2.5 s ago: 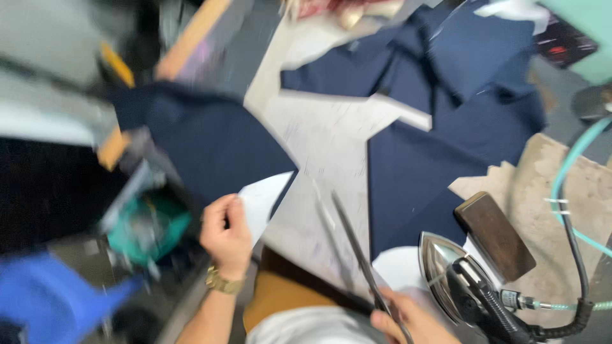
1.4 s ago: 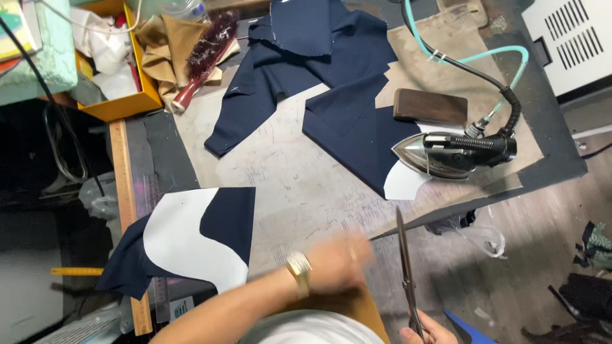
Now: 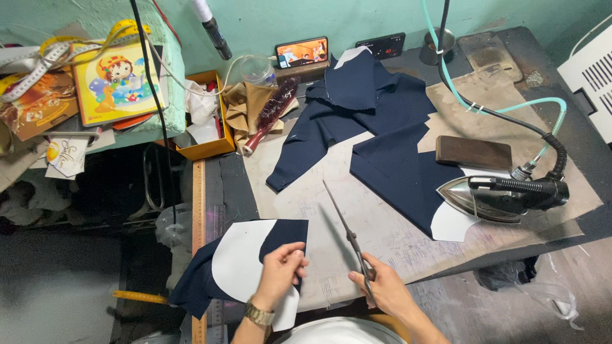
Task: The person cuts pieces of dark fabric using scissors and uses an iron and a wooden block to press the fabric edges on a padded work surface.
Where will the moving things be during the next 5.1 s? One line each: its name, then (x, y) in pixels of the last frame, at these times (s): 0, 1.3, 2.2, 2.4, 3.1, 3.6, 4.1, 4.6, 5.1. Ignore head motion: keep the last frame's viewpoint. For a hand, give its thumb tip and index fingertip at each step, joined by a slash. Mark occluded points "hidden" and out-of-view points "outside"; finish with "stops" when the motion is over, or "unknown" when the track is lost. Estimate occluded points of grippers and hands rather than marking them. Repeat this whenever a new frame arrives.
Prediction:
large metal tailor scissors: (352, 237) (253, 167) stops
long navy fabric panel with white interfacing: (406, 182) (410, 179) (384, 200) (369, 204) (391, 201) stops
dark wooden pressing block: (473, 154) (473, 154) (473, 154) (473, 154) (473, 154) (467, 149) (380, 208) (455, 211) (458, 157)
steam iron with black handle: (497, 198) (497, 198) (497, 198) (497, 198) (497, 198) (497, 198) (491, 195) (525, 203) (574, 192)
left hand: (299, 252)/(300, 238) (368, 169)/(372, 158) (308, 212)/(314, 214) (295, 223)/(300, 226) (403, 173)/(409, 166) (454, 164)/(463, 148) (389, 226)/(378, 211) (453, 230)/(450, 211) (462, 177)/(458, 160)
right hand: (349, 274)/(353, 254) (488, 279)/(487, 269) (436, 244)/(426, 236) (419, 249)/(411, 235) (501, 248)/(494, 243) (548, 231)/(538, 225) (500, 193)/(490, 178) (529, 193)/(527, 186) (581, 164)/(589, 172)

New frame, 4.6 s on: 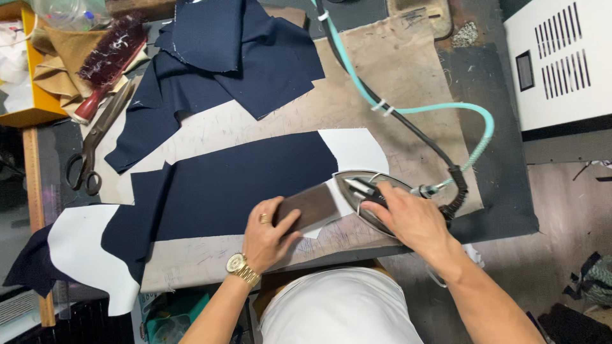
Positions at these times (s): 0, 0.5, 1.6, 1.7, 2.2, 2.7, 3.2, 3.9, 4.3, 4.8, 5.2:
dark wooden pressing block: (308, 208) (323, 145) (201, 210) (202, 210) (201, 210) (240, 187) (195, 194) (195, 212) stops
steam iron with black handle: (387, 204) (453, 191) (310, 203) (310, 204) (315, 205) (311, 205) (316, 210) stops
left hand: (300, 230)/(298, 210) (322, 170)/(318, 151) (215, 228)/(198, 217) (215, 229)/(198, 218) (215, 228)/(198, 217) (243, 209)/(236, 192) (212, 213)/(196, 199) (207, 236)/(192, 219) stops
right hand: (368, 206)/(379, 192) (451, 169)/(463, 175) (273, 223)/(303, 212) (274, 223)/(303, 212) (280, 219)/(311, 213) (273, 222)/(303, 216) (289, 200)/(301, 190) (284, 183)/(298, 183) (291, 185)/(312, 179) (294, 182)/(312, 177) (290, 185)/(306, 185)

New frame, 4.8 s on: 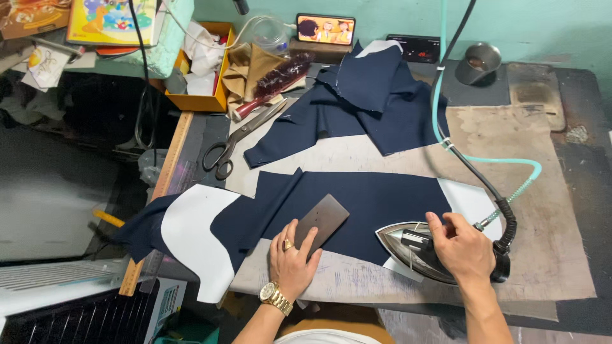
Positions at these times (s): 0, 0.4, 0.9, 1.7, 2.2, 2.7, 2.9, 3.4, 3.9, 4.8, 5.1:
steam iron with black handle: (435, 250) (440, 249) (448, 250) (440, 252) stops
right hand: (429, 218)/(442, 219) (427, 219)/(437, 225) (425, 219)/(436, 230) stops

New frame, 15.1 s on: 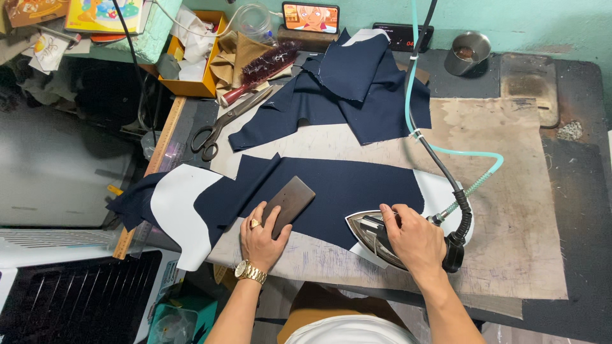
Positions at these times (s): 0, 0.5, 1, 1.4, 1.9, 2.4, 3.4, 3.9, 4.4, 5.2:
dark wooden pressing block: (288, 204) (287, 203) (288, 204) (288, 203) (318, 203) (320, 217) (429, 240) (286, 214) (277, 216) (277, 215)
steam iron with black handle: (401, 239) (401, 239) (401, 236) (399, 233) (398, 227) (408, 233) (541, 273) (401, 232) (383, 229) (361, 233)
left hand: (289, 223)/(278, 207) (289, 223)/(278, 207) (291, 223)/(280, 207) (292, 224)/(281, 206) (314, 223)/(310, 202) (317, 236)/(315, 217) (416, 255)/(418, 235) (288, 235)/(280, 218) (280, 236)/(270, 220) (280, 235)/(270, 219)
right hand: (383, 208)/(392, 213) (383, 209)/(393, 213) (383, 208)/(393, 212) (384, 207)/(394, 212) (376, 237)/(391, 226) (386, 246)/(404, 239) (538, 265)/(552, 272) (377, 242)/(400, 239) (357, 240)/(382, 242) (331, 249)/(353, 243)

